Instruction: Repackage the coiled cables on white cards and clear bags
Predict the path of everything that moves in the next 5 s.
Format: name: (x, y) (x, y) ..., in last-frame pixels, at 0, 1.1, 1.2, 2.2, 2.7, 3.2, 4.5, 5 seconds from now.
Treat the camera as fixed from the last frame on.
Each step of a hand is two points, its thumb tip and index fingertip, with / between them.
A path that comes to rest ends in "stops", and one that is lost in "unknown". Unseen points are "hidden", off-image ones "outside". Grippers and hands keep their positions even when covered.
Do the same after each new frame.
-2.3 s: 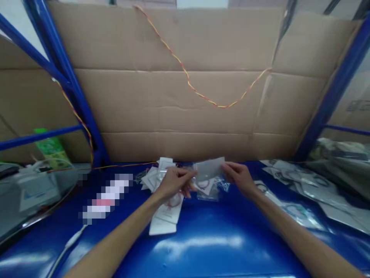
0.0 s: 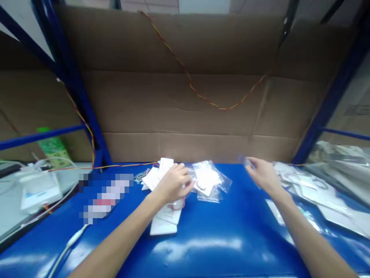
white card with coiled cable: (247, 163) (206, 180) (204, 173) (210, 167) (205, 166) (202, 166) (175, 175) hidden
clear plastic bag: (246, 162) (205, 179) (203, 172) (208, 166) (204, 166) (201, 166) (205, 167) hidden
white card with coiled cable: (289, 214) (289, 214) (289, 214) (289, 214) (289, 214) (289, 214) (289, 214) (279, 210)
clear plastic bag: (293, 215) (293, 215) (293, 215) (293, 215) (293, 215) (293, 215) (293, 215) (280, 211)
left hand: (194, 181)/(188, 187) (200, 176)/(199, 174) (198, 173)/(196, 172) (197, 174)/(200, 165) (199, 170)/(199, 173) (199, 170)/(194, 175) (173, 179)/(178, 179) (170, 186)/(174, 185)
right hand: (247, 165)/(243, 163) (207, 180)/(208, 165) (207, 181)/(208, 165) (219, 168)/(217, 167) (218, 165)/(218, 163) (219, 165)/(218, 164) (216, 173)/(212, 172) (269, 207)/(272, 202)

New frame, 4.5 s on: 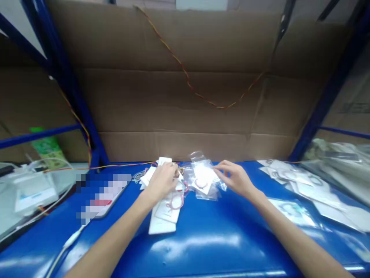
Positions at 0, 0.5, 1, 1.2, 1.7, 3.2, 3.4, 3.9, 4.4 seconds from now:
white card with coiled cable: (293, 212) (278, 208) (261, 194) (246, 173) (204, 163) (204, 166) (204, 167) (182, 167) (168, 167)
clear plastic bag: (295, 213) (279, 208) (261, 194) (245, 173) (201, 163) (202, 166) (201, 166) (220, 154) (208, 177)
left hand: (172, 179)/(177, 178) (169, 185)/(173, 184) unknown
right hand: (215, 172)/(211, 171) (267, 205)/(270, 200) (261, 200)/(254, 186) (250, 173)/(243, 164) (214, 163)/(214, 155) (212, 166)/(216, 166) (212, 164)/(212, 161) (226, 154)/(226, 152) (200, 186)/(196, 178)

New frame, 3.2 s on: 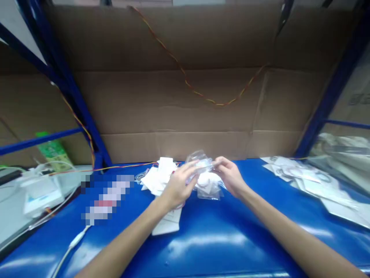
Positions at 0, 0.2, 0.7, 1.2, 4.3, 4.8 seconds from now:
white card with coiled cable: (202, 165) (202, 165) (182, 166) (168, 167) hidden hidden
clear plastic bag: (201, 165) (200, 165) (219, 152) (208, 175) hidden hidden
right hand: (213, 165)/(216, 165) (213, 163)/(213, 160) (226, 152)/(226, 150) (201, 185)/(197, 177) (206, 189)/(207, 175) (211, 171)/(209, 178)

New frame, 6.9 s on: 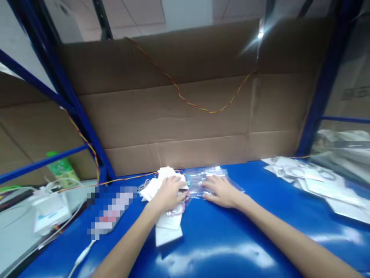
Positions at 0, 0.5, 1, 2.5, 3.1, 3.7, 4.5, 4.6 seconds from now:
pile of clear plastic bags: (215, 180) (222, 180) (241, 183) stops
left hand: (186, 193)/(188, 186) (177, 190)/(183, 182) (180, 195)/(193, 183) (184, 194)/(182, 189) (182, 192)/(186, 189) (200, 196)/(197, 178) (202, 193)/(193, 176) (201, 193)/(193, 176)
right hand: (204, 197)/(201, 186) (199, 200)/(194, 191) (195, 207)/(189, 201) unknown

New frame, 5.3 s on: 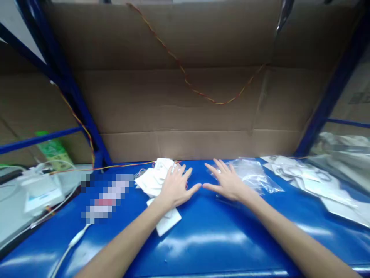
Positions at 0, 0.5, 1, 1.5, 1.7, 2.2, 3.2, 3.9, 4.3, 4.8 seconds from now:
clear plastic bag: hidden (219, 171) (218, 171) (223, 151) (211, 180) (198, 190) (182, 164) (187, 165) (194, 173) (207, 174)
clear plastic bag: hidden hidden hidden (229, 180) (229, 180) (229, 179) (229, 177) (211, 182) (203, 190) (210, 184)
left hand: (199, 185)/(193, 170) (198, 183)/(191, 173) (198, 182)/(194, 177) (192, 172)/(190, 162) (194, 173)/(193, 159) (200, 176)/(200, 162) (173, 155)/(176, 162) (184, 158)/(186, 164) (190, 164)/(192, 170) unknown
right hand: (204, 185)/(206, 164) (213, 177)/(214, 167) (217, 174)/(216, 174) (238, 147)/(238, 148) (233, 150)/(235, 151) (209, 166)/(207, 160) (230, 166)/(230, 167) (205, 173)/(200, 177) (208, 167)/(203, 172) (210, 166)/(209, 170)

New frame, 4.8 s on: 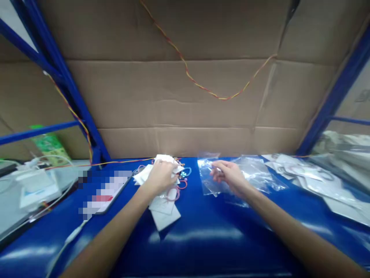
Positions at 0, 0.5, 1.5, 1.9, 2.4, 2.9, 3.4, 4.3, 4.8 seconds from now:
clear plastic bag: (208, 171) (209, 174) (211, 174) (212, 173) (208, 192) (200, 184) (187, 175) (198, 195) (194, 191)
clear plastic bag: (210, 181) (212, 182) (214, 185) (215, 185) (211, 197) (211, 191) (218, 185) stops
white card with hang slot: hidden hidden (180, 153) (177, 168) (196, 173) (199, 176) (215, 158) (209, 163) (198, 180)
right hand: (211, 163)/(210, 167) (210, 165)/(211, 169) (211, 162)/(208, 161) (212, 162)/(209, 162) (207, 169)/(202, 170) (207, 167)/(203, 172) (218, 158)/(221, 146) (213, 163)/(215, 153) (211, 167)/(209, 165)

